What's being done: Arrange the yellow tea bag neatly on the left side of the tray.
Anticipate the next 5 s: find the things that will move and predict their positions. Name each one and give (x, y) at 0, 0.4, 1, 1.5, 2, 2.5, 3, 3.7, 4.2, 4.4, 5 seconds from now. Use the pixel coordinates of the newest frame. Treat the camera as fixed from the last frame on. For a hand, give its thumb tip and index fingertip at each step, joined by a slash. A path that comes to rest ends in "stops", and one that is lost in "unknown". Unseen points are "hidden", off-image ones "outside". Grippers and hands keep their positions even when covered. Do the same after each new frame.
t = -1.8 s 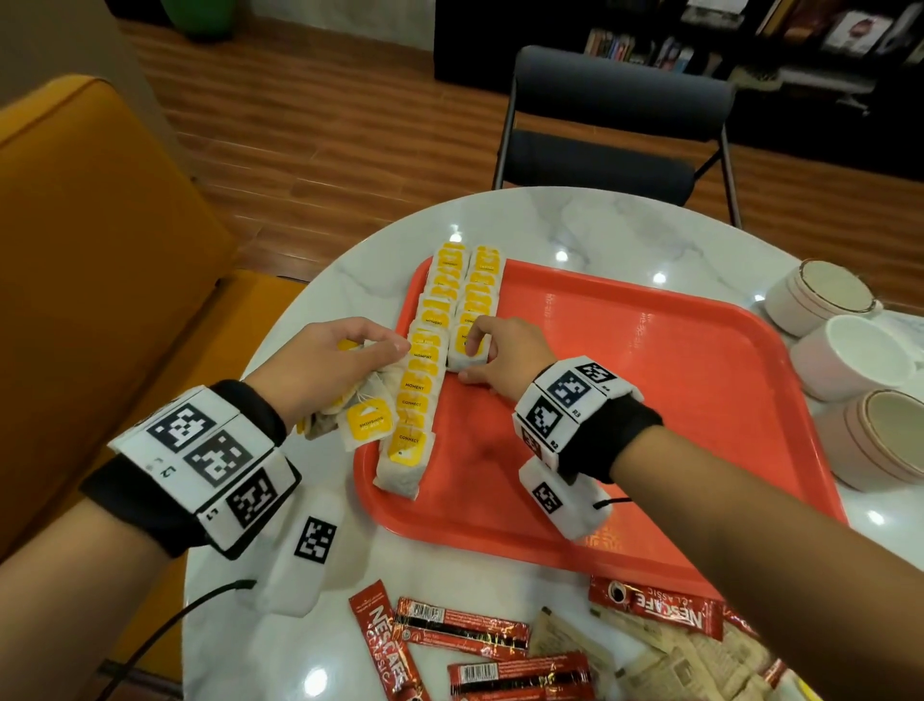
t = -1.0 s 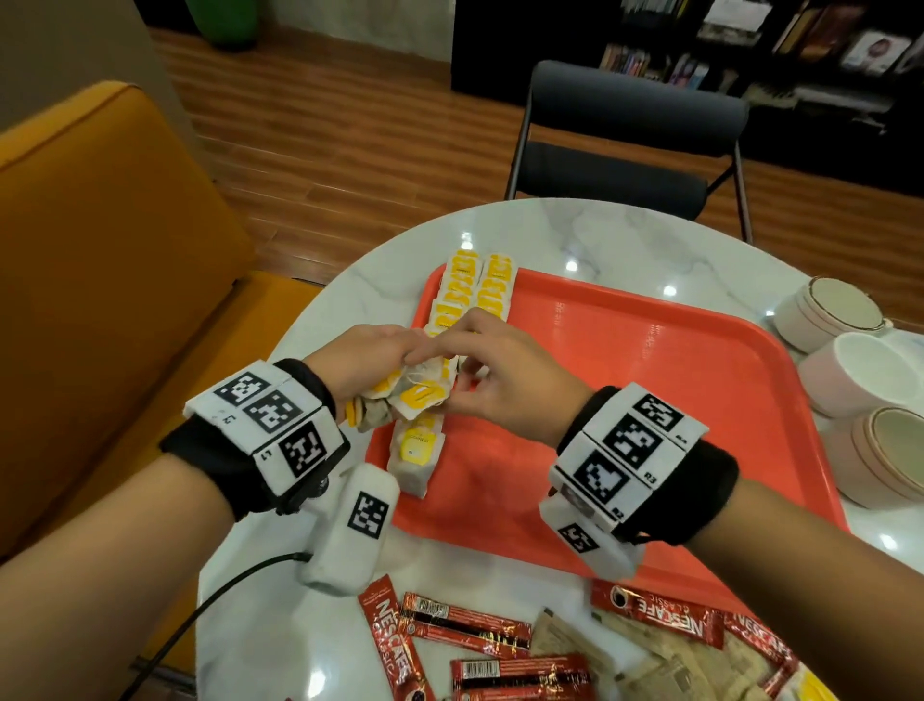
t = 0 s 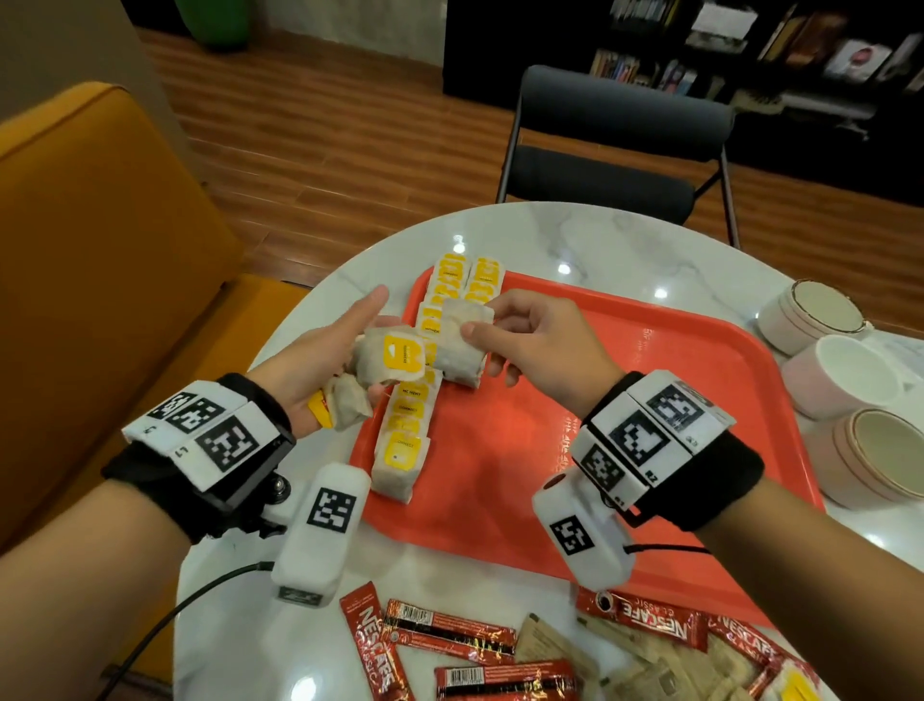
tea bag with yellow tag: (462, 341) (460, 352) (446, 372) (447, 377) (464, 393) (462, 365) (461, 405) (461, 374) stops
tea bag with yellow tag: (391, 356) (410, 388) (410, 412) (415, 410) (410, 423) (419, 394) (408, 407) (385, 385) (410, 378) (418, 378) (450, 421)
left hand: (397, 294)/(414, 327) (445, 360)/(450, 338) (451, 366)/(443, 382) (455, 355)/(443, 374) (467, 384)/(458, 388) (468, 359)/(433, 355) (452, 368)/(436, 369) (419, 333)/(407, 350) (424, 325)/(428, 346) (434, 312)/(433, 340) (463, 415)/(455, 416)
right hand: (462, 328)/(473, 325) (444, 318)/(475, 334) (449, 363)/(449, 351) (433, 387)/(454, 371) (473, 343)/(464, 344) (472, 374)/(457, 366) (459, 386)/(462, 383) (460, 348)/(468, 345) (423, 355)/(425, 367) (413, 382)/(434, 392) (491, 408)/(481, 408)

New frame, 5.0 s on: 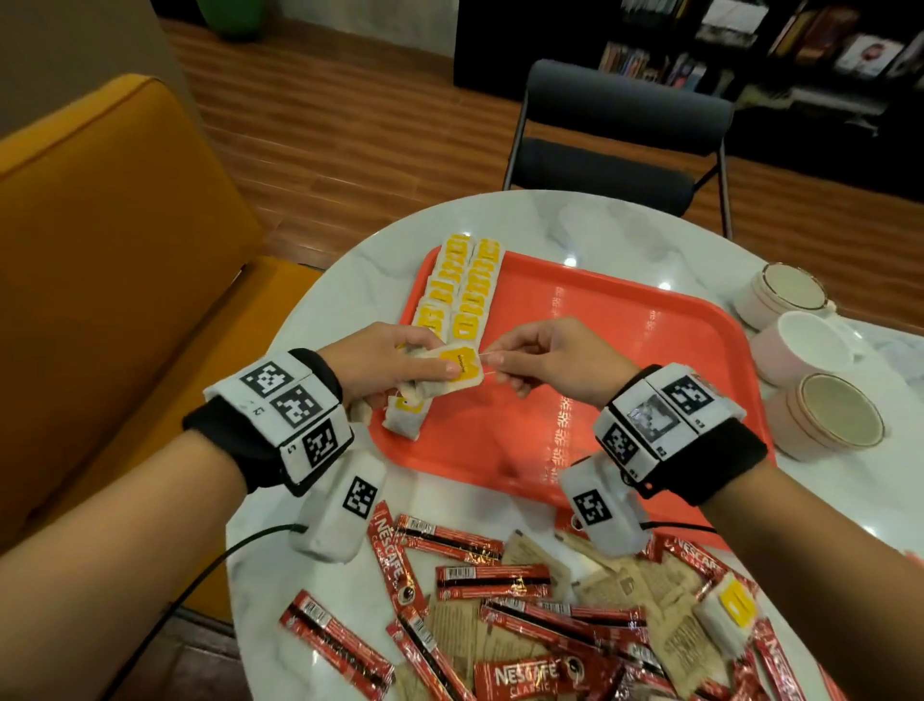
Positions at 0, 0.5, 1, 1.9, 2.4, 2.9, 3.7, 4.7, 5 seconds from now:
tea bag with yellow tag: (452, 369) (473, 368) (461, 349) (456, 346) (451, 339) (456, 333) stops
tea bag with yellow tag: hidden hidden hidden (387, 346) (382, 348) (396, 333) (451, 343) (461, 364) (457, 355)
left hand: (462, 360)/(456, 362) (477, 359)/(472, 355) (476, 341)/(447, 342) (415, 326)/(411, 320) (411, 329)/(408, 322) (413, 306)/(420, 305) (454, 325)/(456, 330) (469, 347)/(455, 346) (464, 339)/(434, 336)
right hand: (486, 357)/(478, 359) (478, 359)/(467, 359) (484, 340)/(482, 328) (467, 329)/(469, 326) (462, 325)/(469, 323) (444, 320)/(451, 310) (459, 339)/(465, 321) (467, 356)/(466, 346) (469, 354)/(463, 346)

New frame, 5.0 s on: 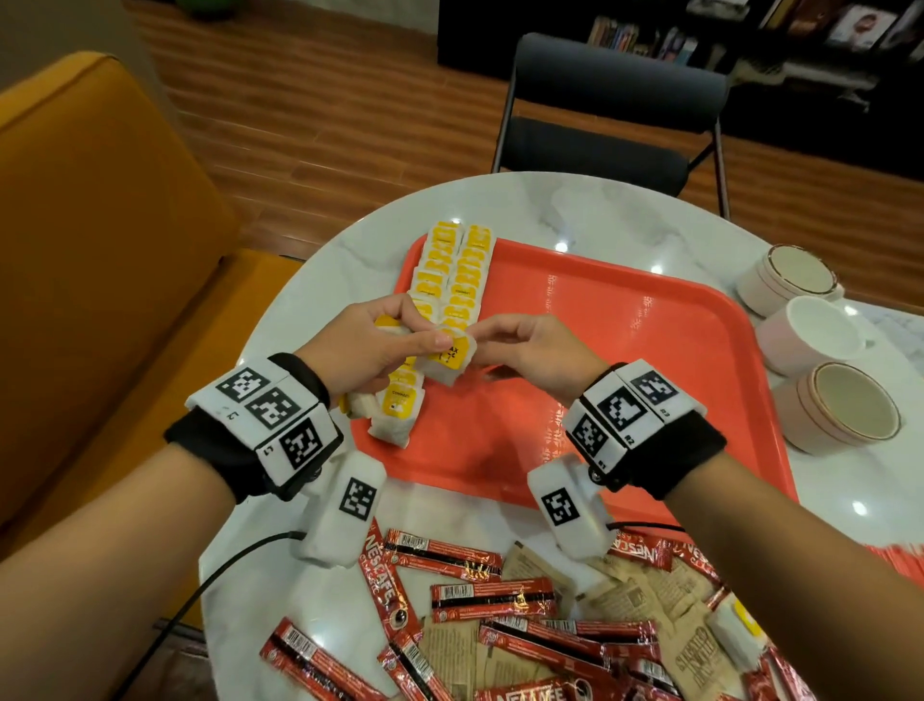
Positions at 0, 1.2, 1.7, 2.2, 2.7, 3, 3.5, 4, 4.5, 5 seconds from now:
tea bag with yellow tag: hidden hidden hidden hidden (399, 349) (419, 371) (458, 348) (467, 366) (456, 385) (448, 398)
left hand: (455, 338)/(422, 336) (412, 309)/(399, 335) (410, 305)/(396, 330) (413, 295)/(411, 325) (416, 274)/(439, 321) (430, 267)/(461, 342) (469, 313)/(462, 349) (464, 342)/(456, 359) (462, 354)/(456, 364) (445, 375)/(445, 371)
right hand: (461, 353)/(454, 344) (455, 325)/(454, 327) (437, 383)/(441, 371) (442, 367)/(440, 362) (400, 350)/(403, 331) (407, 372)/(424, 355) (453, 358)/(474, 342) (456, 386)/(486, 345) (456, 371)/(454, 353) (459, 389)/(461, 394)

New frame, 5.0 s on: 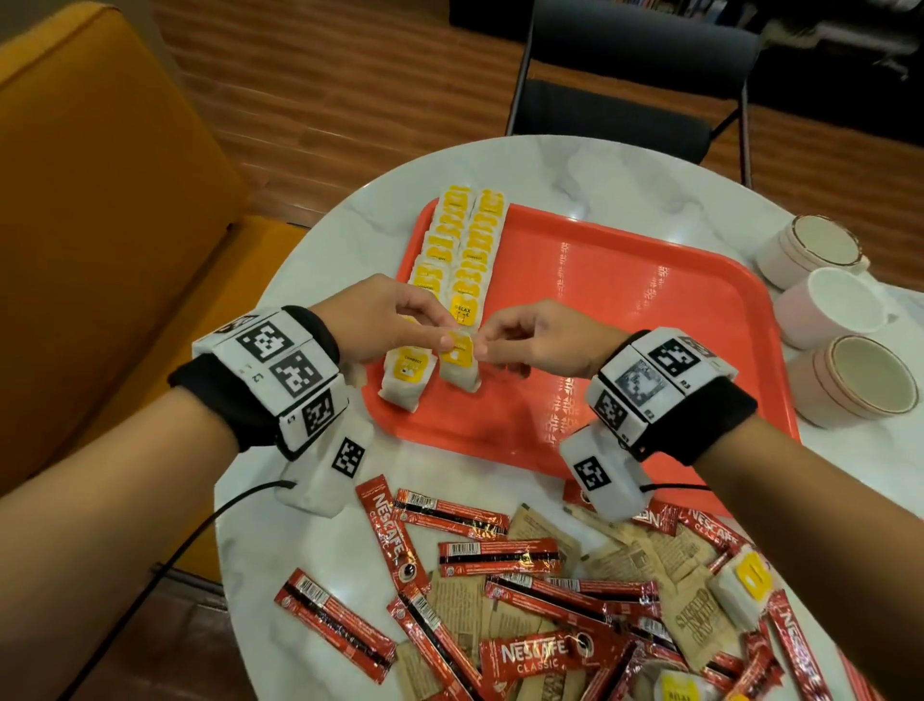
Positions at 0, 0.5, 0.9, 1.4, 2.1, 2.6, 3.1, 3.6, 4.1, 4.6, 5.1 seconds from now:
tea bag with yellow tag: (459, 361) (451, 359) (454, 374) (463, 357) (454, 358) (457, 330) (449, 323) (455, 313) (461, 301) (468, 286) hidden
tea bag with yellow tag: hidden hidden hidden hidden hidden hidden hidden hidden (403, 317) (470, 323) (480, 357)
left hand: (456, 338)/(456, 335) (451, 347)/(450, 341) (454, 348)/(459, 343) (487, 334)/(469, 331) (446, 284)/(433, 297) (431, 266)/(419, 280) (422, 266)/(411, 276) (413, 227)/(414, 251) (438, 212)/(451, 230) (465, 318)/(469, 311) (467, 332)/(461, 319)
right hand: (469, 353)/(472, 358) (462, 362)/(451, 350) (474, 325)/(467, 337) (465, 352)/(467, 358) (455, 349)/(458, 346) (462, 300)/(466, 299) (436, 355)/(440, 346) (415, 344)/(424, 332) (398, 327)/(402, 332) (481, 309)/(444, 347) (486, 336)/(489, 334)

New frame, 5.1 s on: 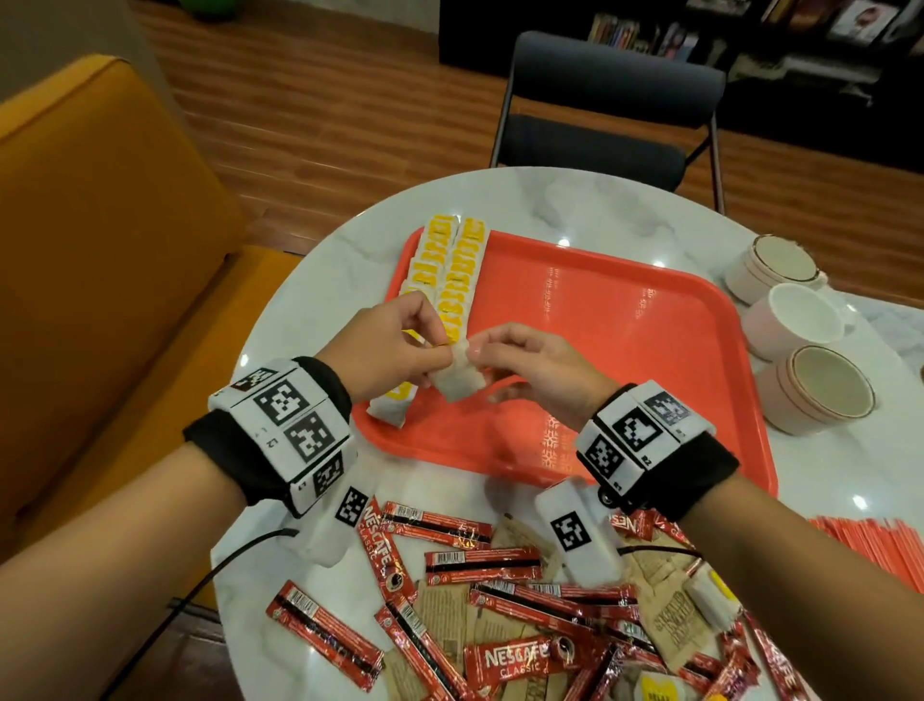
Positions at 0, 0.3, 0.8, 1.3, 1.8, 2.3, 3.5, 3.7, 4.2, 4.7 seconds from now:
tea bag with yellow tag: (458, 373) (465, 368) (453, 370) (455, 368) (442, 381) (445, 362) (438, 356) stops
tea bag with yellow tag: hidden hidden hidden hidden hidden hidden outside outside (657, 695) (662, 700)
left hand: (448, 351)/(440, 338) (486, 354)/(469, 320) (454, 353)/(455, 326) (456, 355)/(446, 355) (443, 360)/(434, 351) (458, 371)/(435, 342) (626, 629)/(604, 591) outside/(648, 648) outside/(640, 632) outside/(630, 645)
right hand: (465, 354)/(467, 351) (471, 358)/(477, 353) (466, 350)/(468, 348) (461, 354)/(465, 351) (440, 363)/(443, 365) (443, 333)/(445, 332) outside/(681, 643) outside/(677, 696) outside outside

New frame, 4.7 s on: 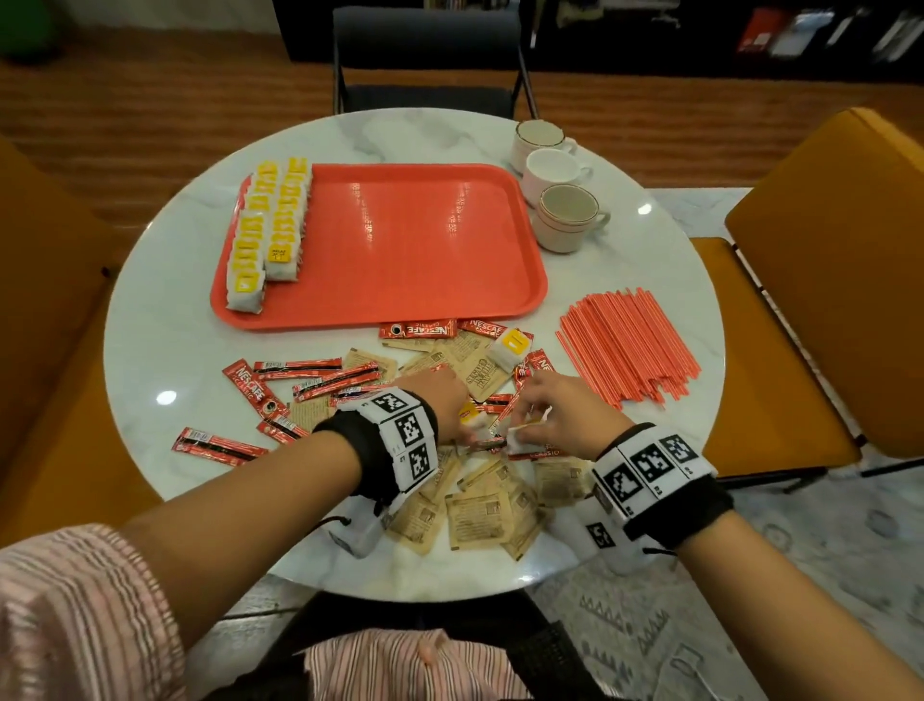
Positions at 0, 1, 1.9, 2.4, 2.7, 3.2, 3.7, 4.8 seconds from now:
tea bag with yellow tag: (523, 435) (413, 328) (239, 261) (251, 276) (255, 257) (267, 249) (253, 237) (253, 237)
tea bag with yellow tag: (474, 422) hidden hidden hidden hidden hidden hidden (281, 288)
left hand: (483, 434)/(457, 405) (418, 311)/(405, 336) (253, 271)/(243, 276) (260, 279)/(255, 281) (263, 268)/(250, 266) (287, 272)/(268, 252) (289, 269)/(270, 242) (280, 286)/(271, 289)
right hand: (510, 433)/(510, 424) (398, 344)/(400, 320) (274, 281)/(278, 290) (279, 284)/(288, 287) (285, 263)/(293, 266) (285, 250)/(296, 252) (296, 242)/(296, 235) (279, 276)/(286, 274)

